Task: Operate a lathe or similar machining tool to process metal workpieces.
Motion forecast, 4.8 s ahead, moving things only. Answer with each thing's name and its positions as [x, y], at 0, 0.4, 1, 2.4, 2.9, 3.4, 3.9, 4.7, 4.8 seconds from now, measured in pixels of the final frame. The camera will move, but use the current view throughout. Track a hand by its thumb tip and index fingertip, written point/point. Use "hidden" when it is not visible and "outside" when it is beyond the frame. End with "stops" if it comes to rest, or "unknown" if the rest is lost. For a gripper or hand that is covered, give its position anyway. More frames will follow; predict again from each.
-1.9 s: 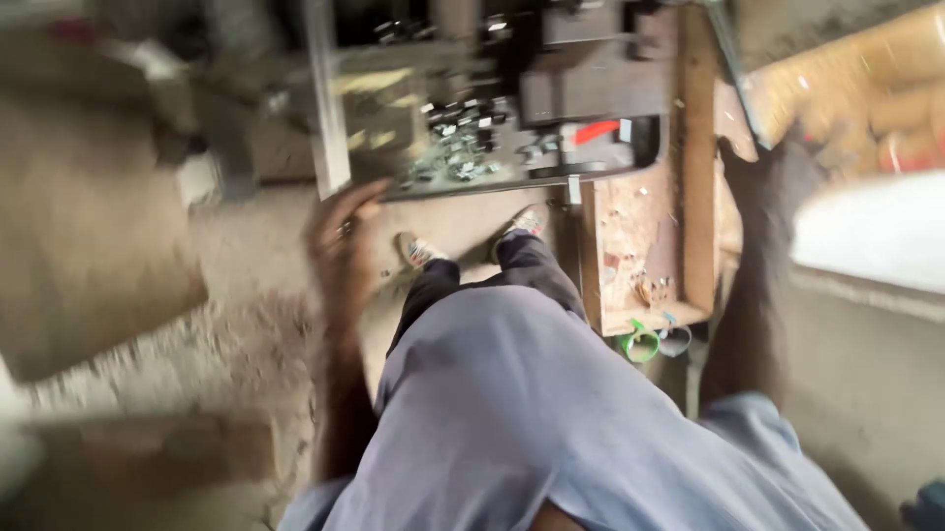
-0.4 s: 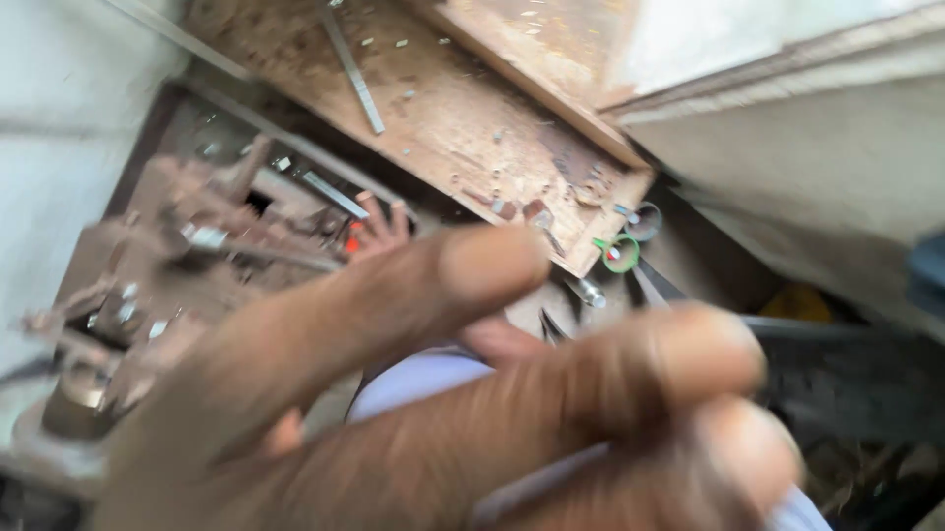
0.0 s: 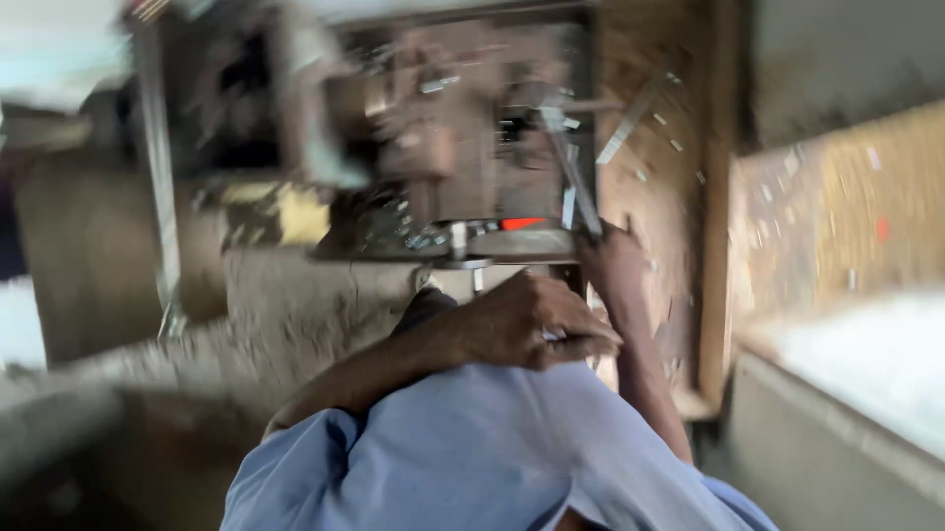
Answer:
long steel lever with knob end: [155, 162] [155, 162] [155, 162] [559, 67] [544, 66] [538, 70] [540, 71] [534, 91] [533, 93]
dark feed lever with round hub: [573, 174] [744, 252] [786, 263] [834, 224] [832, 202] [837, 202] [834, 204] stops
left hand: [599, 353]/[614, 346] [501, 237]/[503, 248] outside/[229, 8] [556, 294]/[567, 274] [568, 272]/[571, 246] [563, 273]/[566, 242] [569, 272]/[569, 244] [558, 269]/[555, 246] [558, 270]/[555, 246]
right hand: [575, 235]/[591, 227] [690, 293]/[706, 308] [741, 303]/[755, 327] [799, 259]/[787, 289] [799, 243]/[787, 272] [802, 241]/[791, 272] [798, 243]/[786, 272] stops

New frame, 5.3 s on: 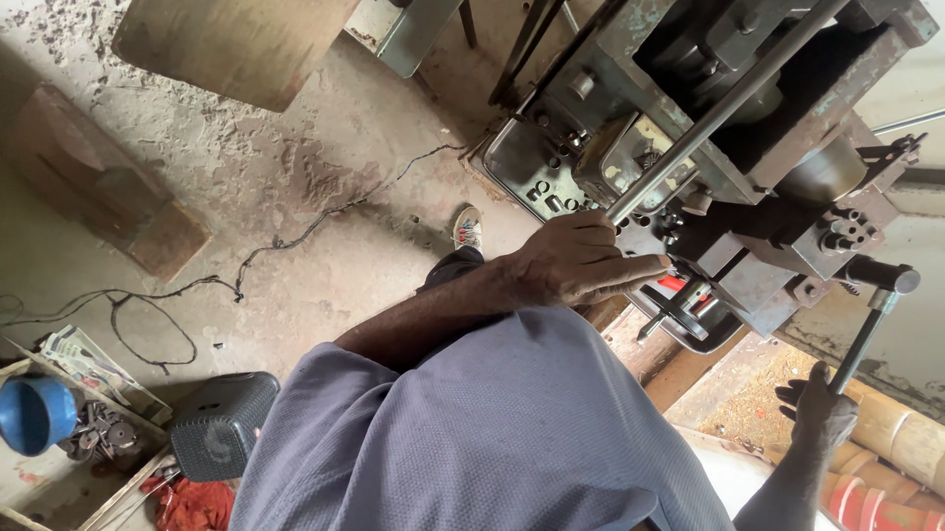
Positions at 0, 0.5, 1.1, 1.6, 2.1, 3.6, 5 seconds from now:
long steel lever with knob end: [723, 106] [715, 118] [704, 166] [700, 175] [653, 125] [546, 163] [608, 145]
dark feed lever with round hub: [861, 342] [866, 353] [850, 363] [824, 364] [833, 372] hidden [917, 440]
small metal ring: hidden hidden hidden hidden hidden [862, 276] [832, 406]
lathe slide with tool post: [794, 252] [794, 252] [794, 252] [794, 252] [802, 258] [799, 282] [799, 282]
left hand: [646, 290]/[665, 261] [646, 289]/[664, 263] [631, 265]/[643, 242] [602, 168]/[594, 142] [581, 171]/[567, 144] [540, 154]/[524, 129] [584, 142]/[558, 119]
right hand: [820, 360]/[795, 382] [826, 368]/[803, 390] [798, 381]/[788, 392] [784, 387]/[775, 397] [836, 405]/[851, 408] [864, 272]/[869, 273] [864, 424]/[836, 406]

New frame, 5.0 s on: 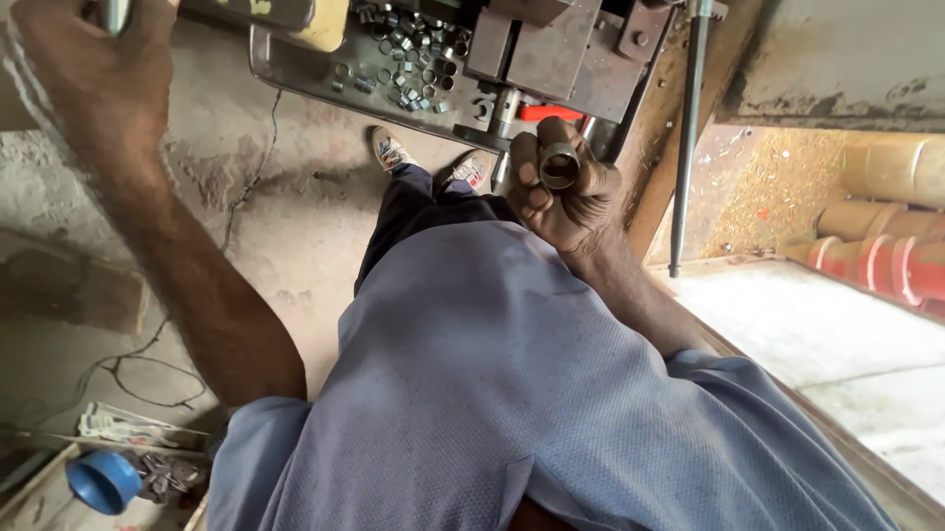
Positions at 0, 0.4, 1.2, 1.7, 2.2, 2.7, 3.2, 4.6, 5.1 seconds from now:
long steel lever with knob end: [115, 12] [135, 0] outside [138, 1] [178, 15] stops
small metal ring: [558, 168] [563, 168] [551, 165] [552, 147] [531, 135] [550, 148] [523, 148] hidden hidden
left hand: [154, 21]/[105, 10] [170, 4]/[150, 35] outside/[167, 28] [165, 8]/[153, 33] [340, 106]/[328, 66] [546, 175]/[554, 113] [530, 167]/[531, 125] [403, 143]/[390, 136] [350, 217]/[352, 226]
right hand: [594, 168]/[565, 164] [594, 177]/[570, 180] [588, 176]/[557, 170] [590, 158]/[557, 149] [548, 147]/[547, 112] [570, 158]/[551, 121] [549, 139]/[536, 124] [522, 215]/[527, 211] [550, 260]/[549, 242]

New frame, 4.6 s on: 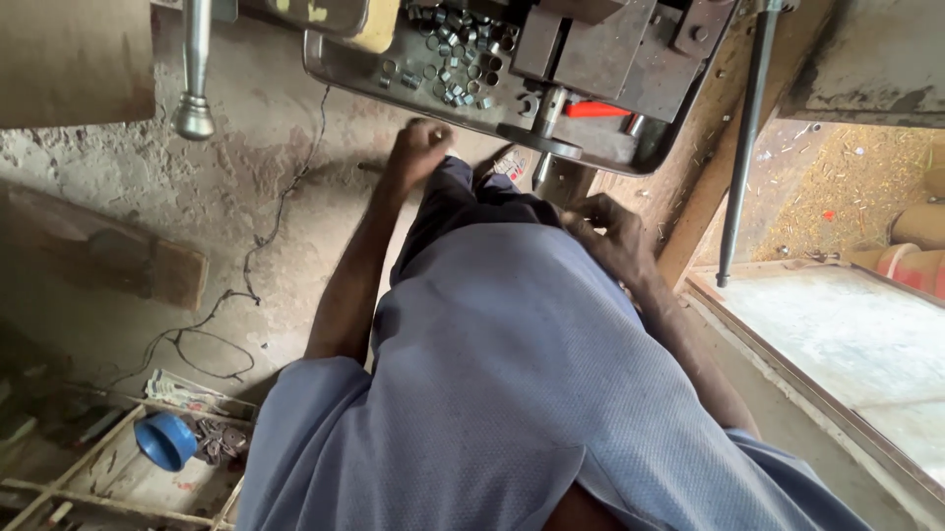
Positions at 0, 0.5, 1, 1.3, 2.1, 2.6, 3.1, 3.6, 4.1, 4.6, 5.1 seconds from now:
long steel lever with knob end: [196, 52] [196, 52] [196, 52] outside outside outside outside outside outside outside outside
lathe handwheel: [539, 142] [539, 142] [539, 142] [563, 149] [555, 155] [556, 163] [590, 99] [585, 114] [589, 108] [602, 72] [593, 94]
lathe slide with tool post: [588, 27] [588, 27] [588, 27] outside [616, 43] [610, 60] outside [645, 2] outside outside outside
left hand: [453, 135]/[440, 128] [399, 207]/[401, 215] [285, 213]/[288, 201] [274, 107]/[177, 66] outside outside outside outside outside outside outside
right hand: [568, 218]/[574, 212] [597, 261]/[599, 242] [563, 194]/[566, 181] [538, 164]/[535, 166] [511, 174]/[512, 160] [498, 182]/[499, 180] [495, 169]/[491, 178] [515, 183]/[505, 190] [515, 182]/[514, 188] [617, 183]/[560, 188] [624, 191]/[568, 209]

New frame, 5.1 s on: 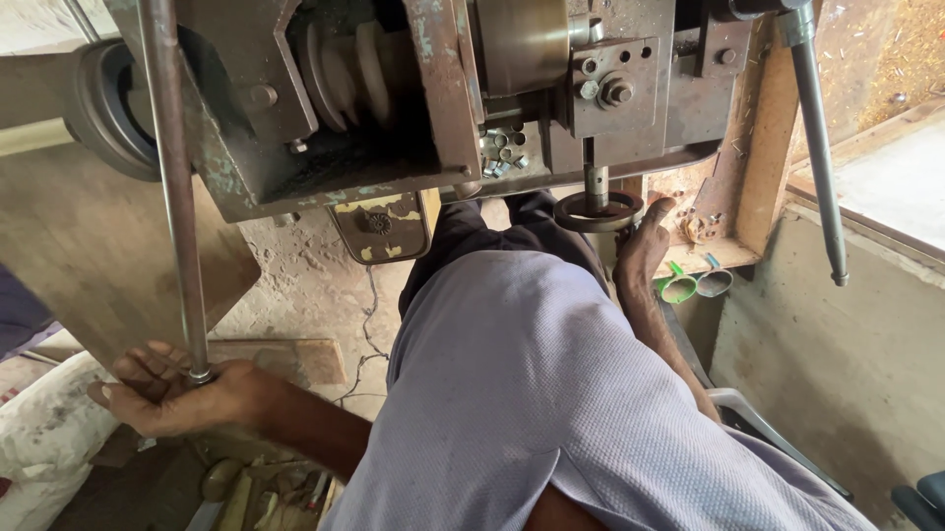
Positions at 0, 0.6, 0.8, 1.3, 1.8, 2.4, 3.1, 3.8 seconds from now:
long steel lever with knob end: [174, 159] [177, 160] [177, 158] [180, 161] [185, 165] [195, 163] [176, 156] [181, 163]
left hand: [163, 372]/[113, 381] [163, 375]/[120, 374] [169, 385]/[124, 375] [123, 407]/[107, 371] [164, 361]/[128, 379] [173, 358]/[133, 389] [114, 411]/[80, 378] [124, 408]/[118, 366]
right hand: [674, 204]/[624, 232] [679, 201]/[630, 235] [672, 200]/[632, 240] [563, 228]/[563, 220] [575, 225]/[572, 218] [555, 225]/[551, 217] [592, 225]/[583, 230] [674, 201]/[636, 237]

